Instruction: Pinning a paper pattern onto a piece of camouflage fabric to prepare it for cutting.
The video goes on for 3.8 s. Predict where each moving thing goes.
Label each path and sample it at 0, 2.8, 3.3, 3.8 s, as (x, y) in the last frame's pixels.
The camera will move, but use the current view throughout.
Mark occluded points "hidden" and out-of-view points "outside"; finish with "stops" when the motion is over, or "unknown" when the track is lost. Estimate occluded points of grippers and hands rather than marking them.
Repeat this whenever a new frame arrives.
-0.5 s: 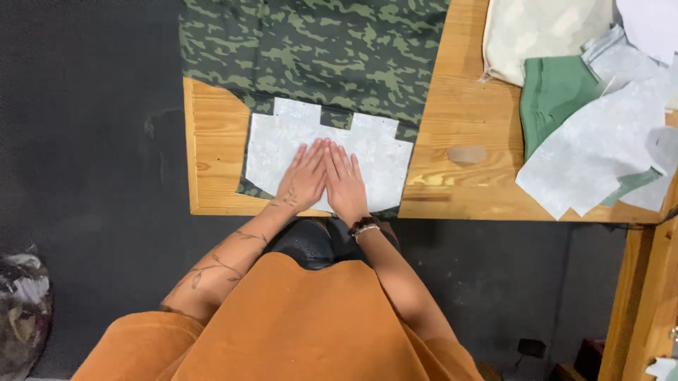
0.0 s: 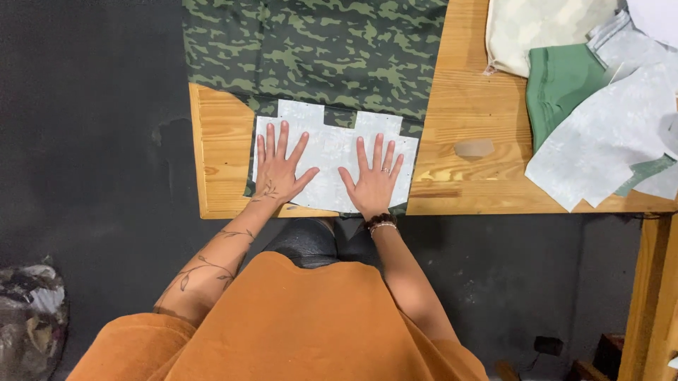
metal scissors: hidden outside outside (669, 337)

